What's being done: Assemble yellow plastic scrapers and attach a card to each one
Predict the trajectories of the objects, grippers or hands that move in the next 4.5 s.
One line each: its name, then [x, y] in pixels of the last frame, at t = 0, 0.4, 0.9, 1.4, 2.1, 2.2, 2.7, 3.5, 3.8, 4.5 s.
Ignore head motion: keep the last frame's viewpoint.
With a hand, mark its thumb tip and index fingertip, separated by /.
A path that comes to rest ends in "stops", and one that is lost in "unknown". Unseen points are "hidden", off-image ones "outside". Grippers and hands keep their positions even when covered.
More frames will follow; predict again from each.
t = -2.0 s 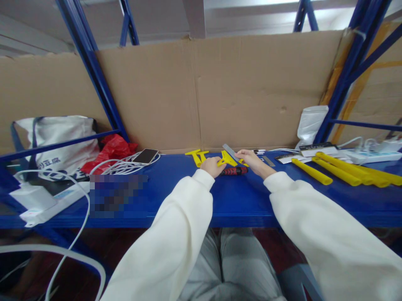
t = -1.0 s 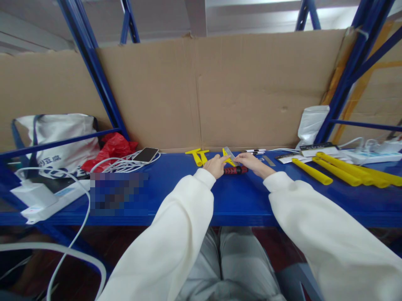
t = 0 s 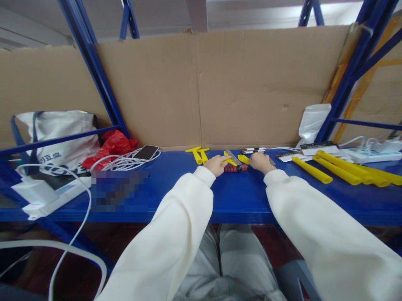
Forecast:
yellow plastic clamp plate: hidden [247, 156] [249, 146] [244, 153] [236, 158] stops
right hand: [250, 159]/[250, 160] [254, 159]/[252, 157] [246, 138]/[249, 144] [241, 148]/[243, 150] [229, 149]/[239, 157] [229, 149]/[239, 157] [229, 150]/[238, 157] [263, 160]/[256, 158] [260, 160]/[255, 159] [250, 158]/[251, 160]

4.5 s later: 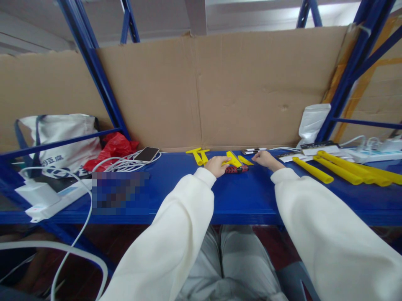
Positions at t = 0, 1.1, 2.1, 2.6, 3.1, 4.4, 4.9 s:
yellow plastic clamp plate: [234, 159] [239, 163] [230, 156] [229, 157] [230, 156] [224, 151] [226, 153]
left hand: [227, 165]/[231, 159] [231, 166]/[235, 162] [223, 164]/[227, 152] [221, 163]/[225, 152] [221, 164]/[226, 152] [229, 160]/[227, 157] [231, 161]/[228, 158]
right hand: [250, 159]/[251, 161] [233, 154]/[236, 155] [228, 158]/[235, 163] [253, 153]/[248, 152] [267, 161]/[262, 158] unknown

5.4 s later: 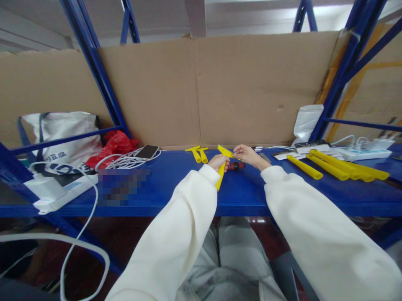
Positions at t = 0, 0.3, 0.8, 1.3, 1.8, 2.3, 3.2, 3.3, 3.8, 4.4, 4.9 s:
yellow plastic clamp plate: [225, 151] [226, 152] [221, 150] [217, 149] [215, 152] [216, 152] [216, 152] [216, 152] [215, 152] [216, 154] [214, 156]
red and black screwdriver: [233, 166] [233, 166] [232, 166] [241, 151] [250, 143] [249, 144] [248, 140] [248, 140] [248, 142] [246, 146] [245, 146]
left hand: [229, 161]/[228, 157] [230, 161]/[229, 158] [225, 158]/[224, 155] [224, 157]/[221, 154] [222, 159]/[219, 156] [223, 159]/[221, 156] [222, 159]/[221, 157] [222, 160]/[221, 157] [221, 159]/[221, 157] [222, 160]/[224, 159] [220, 162]/[222, 161]
right hand: [232, 156]/[235, 152] [232, 156]/[234, 152] [236, 170]/[238, 168] [245, 140]/[250, 147] [263, 129]/[264, 137] [261, 129]/[262, 137] [259, 128]/[260, 136] [260, 127]/[262, 137] [261, 127]/[259, 136] [255, 131]/[263, 140] [252, 138]/[253, 137]

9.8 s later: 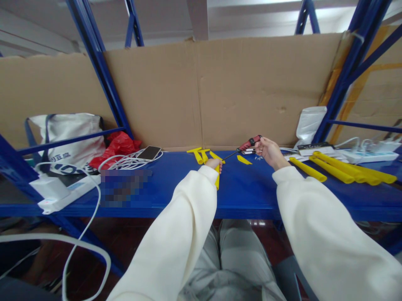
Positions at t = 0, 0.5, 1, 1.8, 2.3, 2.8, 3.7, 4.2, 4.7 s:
yellow plastic scraper body: [217, 169] [217, 169] [217, 168] [217, 168] [217, 168] [218, 167] [220, 163] [221, 161] [224, 161]
yellow plastic clamp plate: [217, 157] [217, 157] [216, 157] [216, 156] [216, 157] [216, 156] [222, 152] [222, 152] [226, 152]
red and black screwdriver: [247, 145] [248, 148] [246, 146] [246, 146] [246, 147] [251, 149] [232, 168] stops
left hand: [222, 163]/[224, 162] [222, 162]/[224, 162] [221, 163]/[224, 162] [221, 163]/[224, 162] [221, 163]/[224, 163] [222, 162]/[225, 161] [222, 161]/[220, 149] [222, 162]/[225, 152] [225, 163]/[229, 152]
right hand: [256, 134]/[260, 140] [257, 132]/[261, 141] [255, 134]/[260, 140] [255, 135]/[259, 140] [255, 135]/[263, 143] [259, 133]/[268, 142] [237, 166]/[243, 167] [257, 161]/[252, 157] [255, 159]/[252, 158]

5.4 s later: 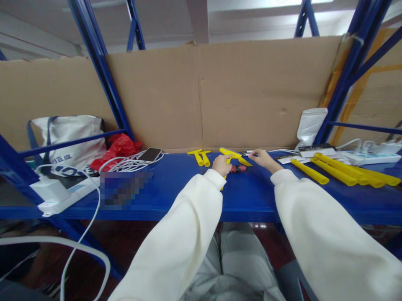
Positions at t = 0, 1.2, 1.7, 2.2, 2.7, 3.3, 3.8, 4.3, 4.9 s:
right hand: [247, 157]/[250, 158] [238, 155]/[241, 157] [240, 151]/[241, 154] [267, 160]/[263, 158] [264, 161]/[260, 159] [264, 161]/[259, 159] [264, 161]/[259, 159] [264, 160]/[262, 161] [264, 162]/[262, 162]

